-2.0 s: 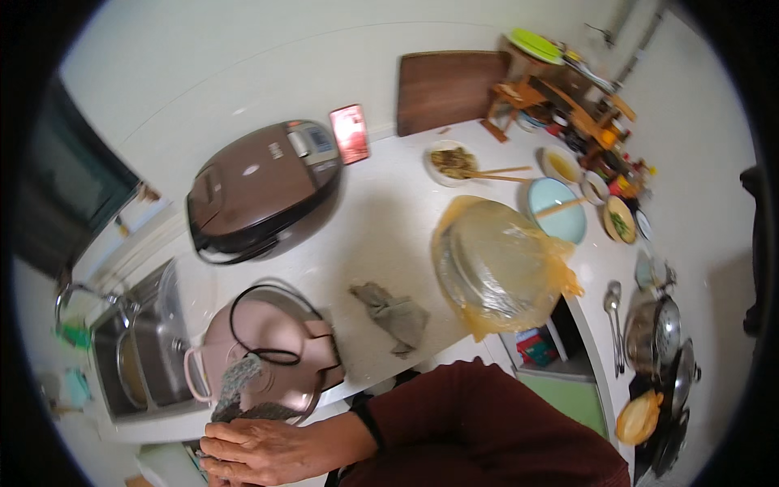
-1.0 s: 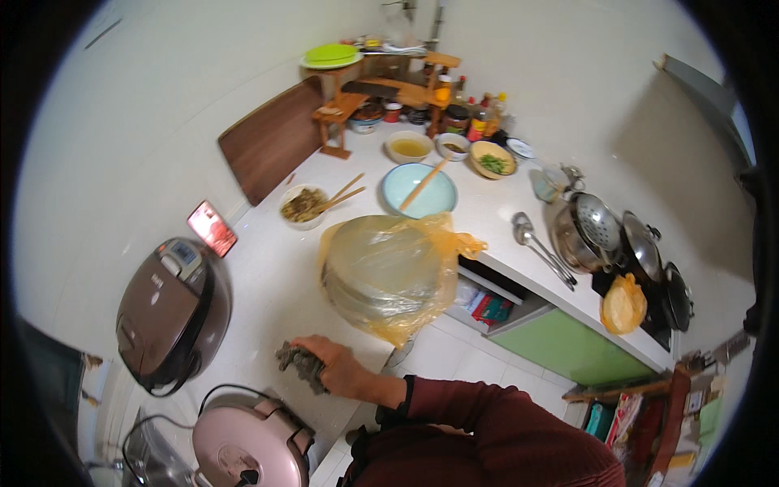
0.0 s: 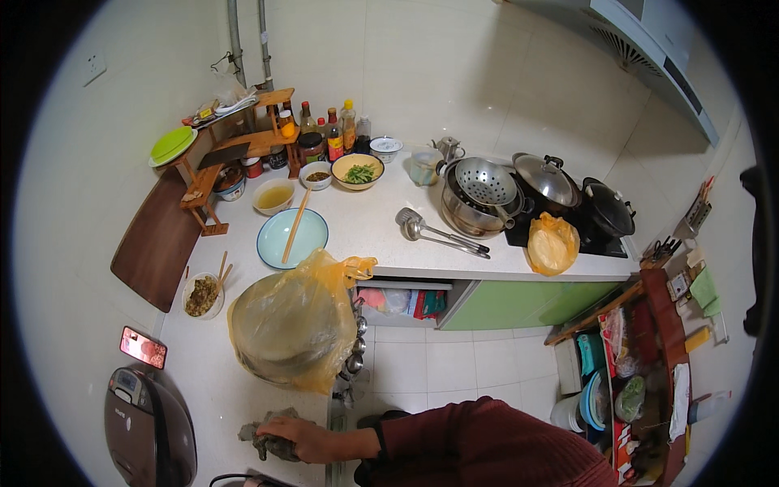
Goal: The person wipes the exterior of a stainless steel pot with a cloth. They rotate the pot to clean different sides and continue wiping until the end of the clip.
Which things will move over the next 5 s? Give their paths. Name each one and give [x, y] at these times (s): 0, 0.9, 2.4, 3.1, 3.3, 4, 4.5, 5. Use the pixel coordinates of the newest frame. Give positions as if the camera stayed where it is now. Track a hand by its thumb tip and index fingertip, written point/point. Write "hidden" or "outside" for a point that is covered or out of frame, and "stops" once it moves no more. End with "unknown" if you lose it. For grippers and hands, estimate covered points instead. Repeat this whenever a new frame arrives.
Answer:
fluffy gray cloth: [273, 438] [336, 398] [339, 276] [366, 257] [371, 259] [499, 285] [487, 255] [553, 289]
perforated metal strainer ladle: [486, 183] [486, 183] [486, 183] [486, 183] [486, 183] [485, 178] [493, 162] [561, 160]
basin wrapped in yellow plastic bag: [291, 326] [291, 326] [293, 321] [288, 292] [280, 281] [272, 258] stops
light blue bowl with chopsticks: [292, 239] [292, 239] [289, 243] [331, 205] stops
left hand: outside outside [315, 390]/[307, 391] [295, 361]/[285, 357] [270, 349]/[269, 343] [293, 340]/[284, 340] [408, 260]/[398, 256] [473, 222]/[469, 233]
right hand: [290, 446]/[257, 432] [353, 396]/[313, 369] [313, 255]/[319, 260] [355, 227]/[353, 236] [361, 237]/[360, 245] [512, 253]/[493, 263] [490, 231]/[480, 236] [564, 274]/[553, 278]

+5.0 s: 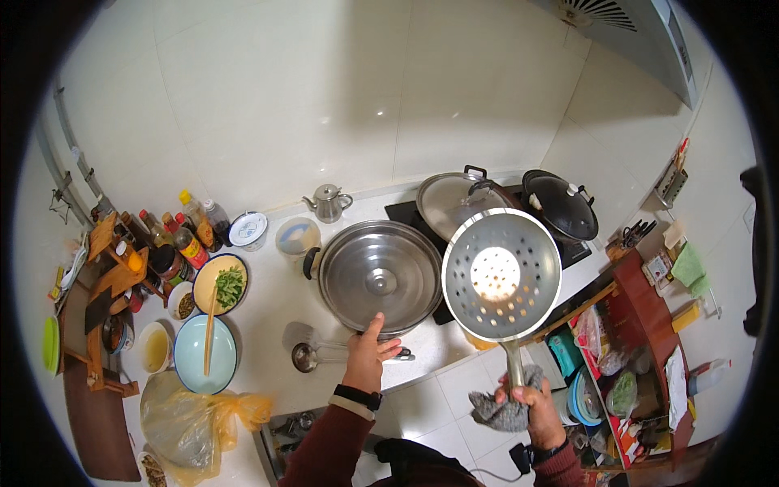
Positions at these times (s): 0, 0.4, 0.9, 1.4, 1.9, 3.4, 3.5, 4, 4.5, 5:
fluffy gray cloth: [504, 407] [504, 444] [452, 407] [401, 348] [400, 371] outside outside outside outside outside
stainless steel pot with lid: [380, 280] [376, 285] [289, 393] outside outside outside outside hidden hidden outside
perforated metal strainer ladle: [500, 274] [500, 336] [415, 312] [363, 268] [371, 275] stops
left hand: [379, 319]/[381, 324] [373, 353]/[375, 345] [293, 469]/[281, 451] outside outside outside outside unknown
right hand: [517, 389]/[503, 383] [511, 428]/[499, 425] [451, 386]/[439, 386] [405, 299]/[388, 315] [386, 336]/[377, 345] outside outside outside outside outside

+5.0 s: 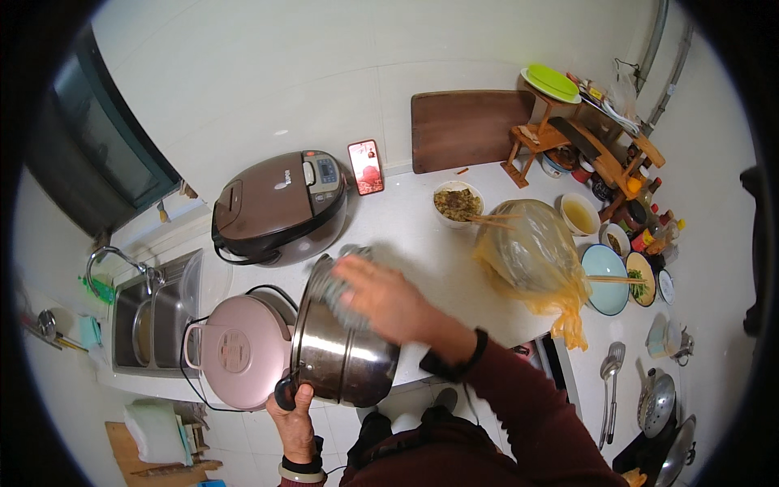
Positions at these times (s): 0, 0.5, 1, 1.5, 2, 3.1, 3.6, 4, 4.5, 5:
fluffy gray cloth: [343, 287] [326, 345] [338, 292] [361, 301] [319, 347] [345, 276] [301, 309] [315, 305] [327, 290] [337, 316]
stainless steel pot with lid: [343, 337] [344, 318] [340, 339] [344, 334] [342, 325] [340, 347] [339, 351] [334, 361] [338, 359] [336, 370]
left hand: [307, 383]/[309, 387] [300, 376]/[299, 373] [306, 368]/[305, 367] [315, 378]/[313, 377] [306, 387]/[303, 384] [306, 405]/[305, 398] [312, 405]/[313, 397] [312, 410]/[306, 389] [292, 382]/[294, 395] [294, 401]/[297, 411]
right hand: [348, 302]/[340, 277] [320, 380]/[296, 352] [330, 343]/[319, 311] [365, 343]/[352, 318] [325, 377]/[301, 354] [341, 276]/[338, 270] [313, 354]/[285, 327] [312, 344]/[290, 316] [330, 307]/[330, 295] [313, 373]/[307, 340]

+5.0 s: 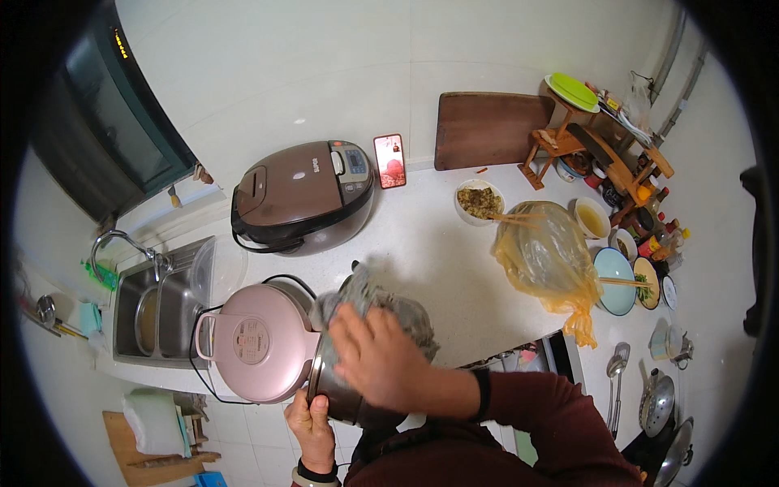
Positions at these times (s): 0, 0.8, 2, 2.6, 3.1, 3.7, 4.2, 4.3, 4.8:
fluffy gray cloth: [369, 307] [362, 291] [377, 269] [376, 284] [395, 273] [414, 315] [424, 272] [414, 266] [380, 366]
stainless steel pot with lid: [364, 362] [370, 354] [367, 354] [372, 365] [396, 358] [400, 334] [391, 338] [391, 338] [395, 331]
left hand: [321, 394]/[320, 404] [326, 388]/[323, 404] [317, 407]/[322, 400] [323, 404]/[314, 382] [342, 349]/[342, 349] [341, 350]/[340, 347] [327, 365]/[326, 371] [327, 365]/[324, 374] [320, 368]/[322, 380]
right hand: [342, 364]/[337, 331] [356, 335]/[350, 308] [384, 277]/[365, 245] [365, 293]/[352, 271] [390, 282]/[391, 248] [380, 355]/[384, 323] [425, 279]/[418, 284] [416, 276]/[411, 283] [379, 390]/[366, 362]

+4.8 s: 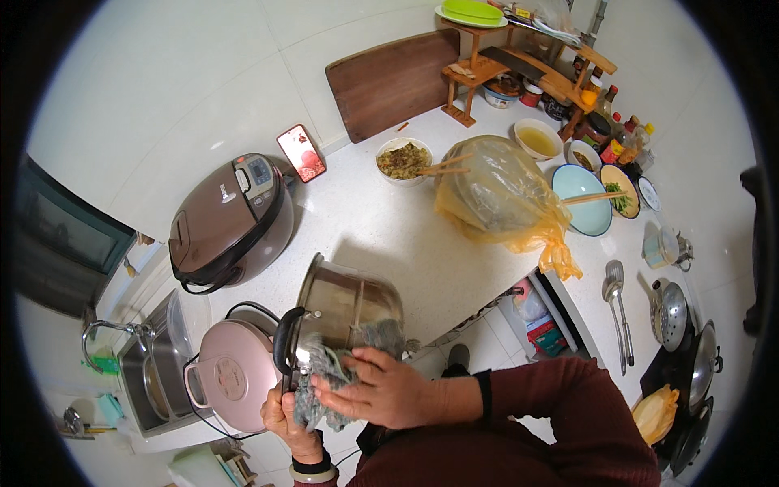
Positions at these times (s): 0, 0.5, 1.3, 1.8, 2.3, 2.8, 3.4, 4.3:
fluffy gray cloth: [335, 375] [350, 260] [339, 299] [333, 265] [300, 300] [350, 279] [315, 317] [417, 261]
stainless steel pot with lid: [348, 330] [339, 340] [340, 342] [337, 339] [335, 361] [351, 357] [335, 366] [374, 330]
left hand: [285, 391]/[297, 399] [284, 397]/[297, 404] [287, 396]/[300, 398] [294, 403]/[303, 402] [317, 409]/[301, 391] [314, 403]/[306, 406] [291, 409]/[285, 409] [328, 388]/[319, 381]
right hand: [345, 396]/[315, 377] [352, 293]/[350, 284] [351, 340]/[345, 312] [328, 293]/[319, 276] [309, 355]/[281, 345] [335, 278]/[330, 276] [330, 364]/[309, 335] [421, 269]/[412, 258]

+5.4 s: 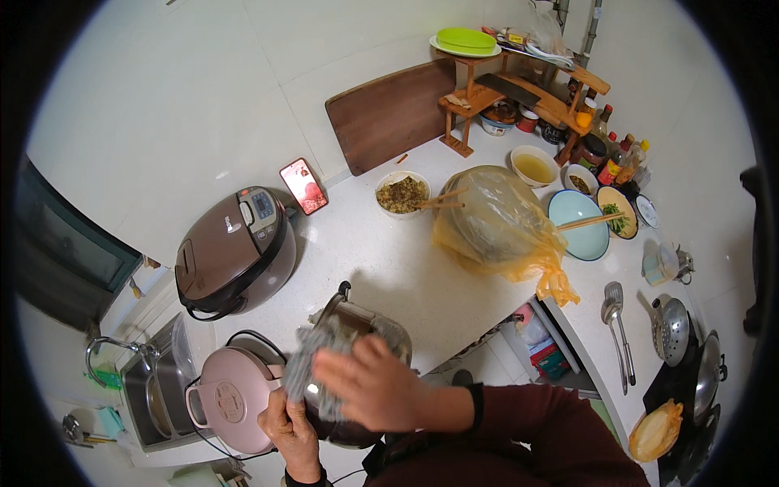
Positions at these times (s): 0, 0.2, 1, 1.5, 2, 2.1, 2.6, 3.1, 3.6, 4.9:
fluffy gray cloth: [323, 359] [356, 309] [369, 317] [368, 299] [353, 320] [342, 351] [379, 321] [329, 339] [369, 311] [399, 337]
stainless steel pot with lid: [353, 371] [348, 378] [337, 377] [347, 366] [345, 379] [348, 376] [332, 377] [328, 387] [337, 378] [337, 367]
left hand: [294, 390]/[295, 392] [286, 401]/[288, 402] [270, 405]/[274, 405] [283, 405]/[288, 402] [292, 397]/[292, 402] [288, 396]/[291, 401] [268, 406]/[277, 419] [266, 418]/[279, 435] [272, 403]/[285, 416] [282, 398]/[291, 409]
right hand: [340, 394]/[324, 364] [354, 321]/[346, 308] [360, 327]/[358, 326] [365, 316]/[363, 303] [342, 368]/[341, 332] [326, 403]/[312, 371] [368, 319]/[363, 320] [322, 397]/[308, 365] [366, 325]/[364, 317] [392, 305]/[376, 313]

